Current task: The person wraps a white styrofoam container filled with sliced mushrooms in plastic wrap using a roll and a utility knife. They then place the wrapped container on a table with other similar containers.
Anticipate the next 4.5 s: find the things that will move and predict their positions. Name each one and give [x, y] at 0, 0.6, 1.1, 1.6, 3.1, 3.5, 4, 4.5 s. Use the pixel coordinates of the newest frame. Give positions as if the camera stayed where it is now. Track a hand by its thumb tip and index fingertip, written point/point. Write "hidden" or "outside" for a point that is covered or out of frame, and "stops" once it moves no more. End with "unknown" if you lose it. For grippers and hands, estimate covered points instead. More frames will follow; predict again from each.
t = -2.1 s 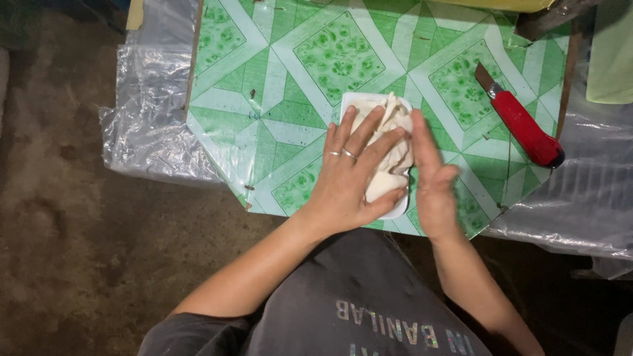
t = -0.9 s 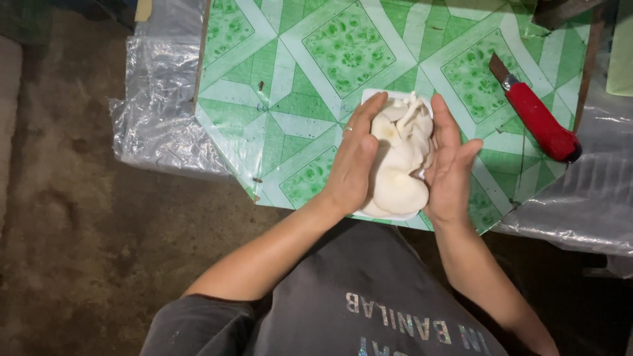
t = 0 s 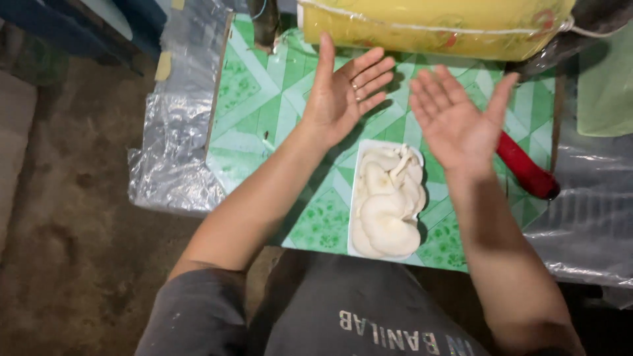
red utility knife: [518, 160] [518, 160] [518, 160] [518, 160] [518, 160] [518, 160] [518, 160] [519, 182]
sheet of clear plastic wrap: hidden hidden hidden [427, 34] [395, 275] [386, 211] [388, 193] [388, 193]
yellow roll of plastic wrap: [433, 24] [433, 24] [433, 24] [431, 13] [437, 55] stops
left hand: [321, 43]/[384, 53] [307, 24]/[319, 27] [303, 30]/[316, 29] [310, 17]/[323, 15] [283, 321]/[286, 329] [299, 227]/[304, 231] [334, 283]/[331, 286] [441, 207]/[440, 166]
right hand: [515, 80]/[438, 70] [551, 52]/[539, 55] [560, 51]/[486, 20] [571, 42]/[560, 34] [477, 332]/[478, 334] [446, 261]/[451, 271] [457, 303]/[458, 317] [508, 185]/[525, 162]

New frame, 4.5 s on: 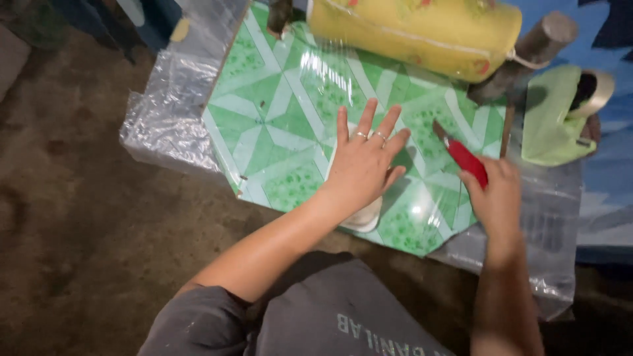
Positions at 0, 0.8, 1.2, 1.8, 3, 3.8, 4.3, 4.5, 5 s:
red utility knife: [467, 160] [363, 31] [514, 120] [457, 111] stops
sheet of clear plastic wrap: [364, 158] [364, 158] [362, 168] [366, 171] [380, 165] [373, 167] [370, 172] [372, 173] [383, 165]
left hand: [403, 170]/[407, 131] [386, 158]/[389, 133] [385, 159]/[386, 135] [386, 159]/[391, 130] [390, 158]/[391, 130] [389, 160]/[390, 127] [392, 158]/[389, 133] [387, 157]/[381, 136] [392, 158]/[397, 125]
right hand: [461, 172]/[476, 157] [359, 45]/[378, 40] [517, 128]/[527, 137] [385, 166]/[381, 146] [470, 97]/[464, 96] [406, 135]/[404, 128] [394, 167]/[380, 160] [413, 149]/[401, 141] [465, 101]/[459, 107]

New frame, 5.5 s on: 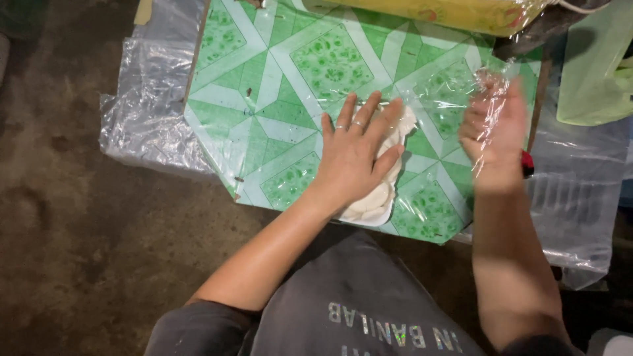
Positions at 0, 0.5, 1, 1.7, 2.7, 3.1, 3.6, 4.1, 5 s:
white foam tray of mushrooms: [374, 166] [373, 169] [371, 170] [370, 169] [369, 168] [370, 166] [368, 171] [380, 235] [429, 283]
sheet of clear plastic wrap: [394, 156] [383, 165] [379, 167] [383, 166] [387, 151] [375, 157] [371, 167] [376, 230] [423, 274]
left hand: [399, 148]/[399, 104] [399, 147]/[381, 88] [396, 147]/[393, 96] [391, 144]/[397, 108] [401, 151]/[404, 106] [398, 158]/[395, 130] [385, 142]/[399, 120] [380, 239]/[384, 192] [358, 226]/[371, 239]
right hand: [507, 80]/[497, 99] [405, 128]/[415, 120] [411, 128]/[392, 122] [490, 98]/[419, 116] [453, 31]/[450, 46] [433, 45]/[433, 55] [363, 193]/[404, 140] [414, 221]/[375, 198] [450, 310]/[412, 256]

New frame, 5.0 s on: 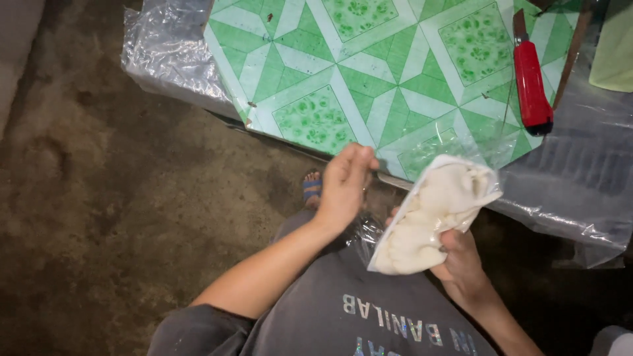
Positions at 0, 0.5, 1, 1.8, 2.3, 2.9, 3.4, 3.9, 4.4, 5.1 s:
white foam tray of mushrooms: [431, 216] [436, 210] [377, 118] [373, 114] [371, 111] stops
sheet of clear plastic wrap: [425, 203] [440, 195] [387, 115] [387, 118] [395, 119] [399, 120] [392, 117] [385, 117] [385, 122] [376, 114]
left hand: [363, 149]/[375, 166] [425, 179]/[435, 190] [402, 84]/[380, 84] [410, 77]/[423, 80] [432, 127]/[433, 88] [432, 98]/[430, 86] [428, 110]/[429, 86] [418, 120]/[410, 141] [429, 105]/[413, 130] [404, 84]/[431, 62]
right hand: [450, 237]/[416, 192] [473, 172]/[429, 140] [425, 179]/[377, 171] [433, 222]/[436, 217] [476, 86]/[475, 84] [487, 131]/[492, 161] [498, 123]/[483, 106] [468, 198]/[511, 152] [487, 149]/[470, 156] [482, 121]/[498, 108]

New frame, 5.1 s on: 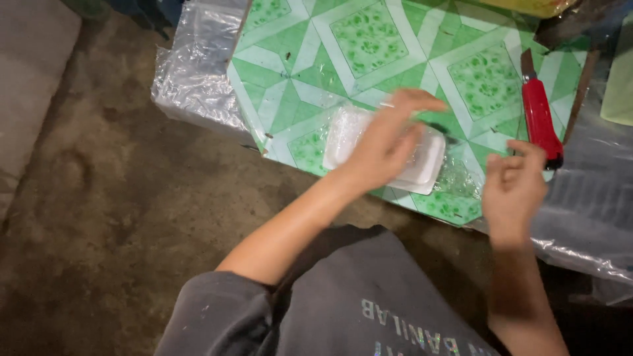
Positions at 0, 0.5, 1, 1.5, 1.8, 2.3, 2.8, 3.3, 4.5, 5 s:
white foam tray of mushrooms: [384, 149] [383, 144] [383, 147] [380, 145] [379, 135] [376, 135] [375, 134] [372, 135] [385, 143] [390, 148]
sheet of clear plastic wrap: [391, 152] [377, 142] [374, 151] [373, 147] [359, 122] [356, 136] [354, 136] [355, 134] [367, 137] [372, 142]
left hand: [418, 126]/[445, 108] [315, 81]/[312, 92] [274, 142]/[283, 166] [347, 92]/[346, 103] [266, 2]/outside [259, 199]/[257, 193] [290, 79]/[289, 93] [318, 130]/[294, 73] [302, 89]/[292, 105] [293, 99]/[279, 119]
right hand: [495, 156]/[511, 144] [341, 183]/[363, 91] [345, 184]/[368, 98] [351, 193]/[375, 95] [372, 165]/[395, 78] [359, 170]/[389, 83] [362, 159]/[385, 80] [359, 137]/[347, 106] [389, 146]/[400, 157] [396, 121]/[409, 125]

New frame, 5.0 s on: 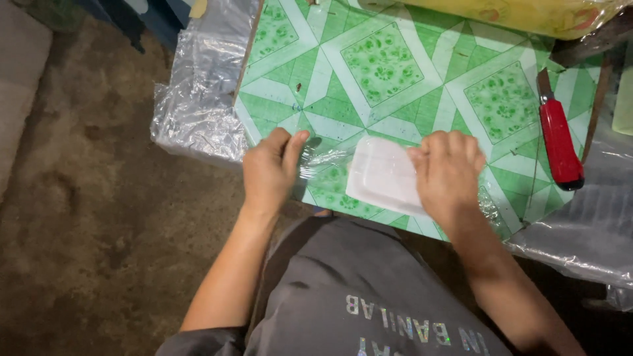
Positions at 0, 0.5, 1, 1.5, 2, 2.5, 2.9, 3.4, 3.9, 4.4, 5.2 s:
white foam tray of mushrooms: [408, 178] [410, 178] [458, 213] [428, 237] [424, 238] [429, 246] [429, 250] [428, 247] [429, 260] [429, 257] [435, 246]
sheet of clear plastic wrap: [392, 176] [405, 178] [465, 204] [431, 230] [424, 235] [450, 222] [440, 231] [436, 228] [450, 238] [438, 237] [433, 245]
left hand: [308, 138]/[293, 158] [398, 208]/[414, 170] [427, 201]/[425, 209] [451, 187]/[445, 179] [464, 231]/[475, 165] [526, 96]/[480, 109] [520, 175]/[483, 152] unknown
right hand: [413, 151]/[427, 153] [543, 172]/[530, 176] [481, 207]/[492, 177] [452, 208]/[459, 187] [472, 206]/[452, 179] [443, 231]/[464, 180] [440, 238]/[470, 189] [443, 231]/[457, 200] [486, 222]/[483, 226] [485, 193]/[478, 189] [471, 216]/[443, 211]

